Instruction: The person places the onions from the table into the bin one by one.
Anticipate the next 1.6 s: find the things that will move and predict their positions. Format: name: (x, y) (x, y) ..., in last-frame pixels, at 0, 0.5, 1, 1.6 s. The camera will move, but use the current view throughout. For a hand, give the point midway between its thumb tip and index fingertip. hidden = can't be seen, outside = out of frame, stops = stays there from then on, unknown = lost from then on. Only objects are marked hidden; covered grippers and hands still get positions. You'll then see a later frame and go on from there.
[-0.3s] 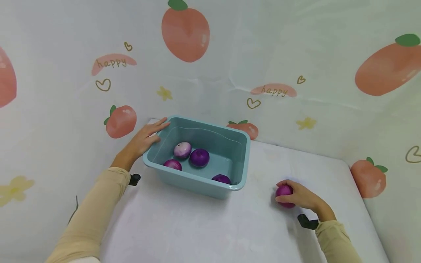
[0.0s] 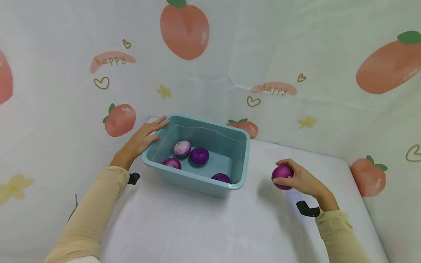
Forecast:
purple onion: (283, 178) (253, 147) (208, 138) (188, 146)
right hand: (275, 174) (244, 145) (196, 137) (178, 142)

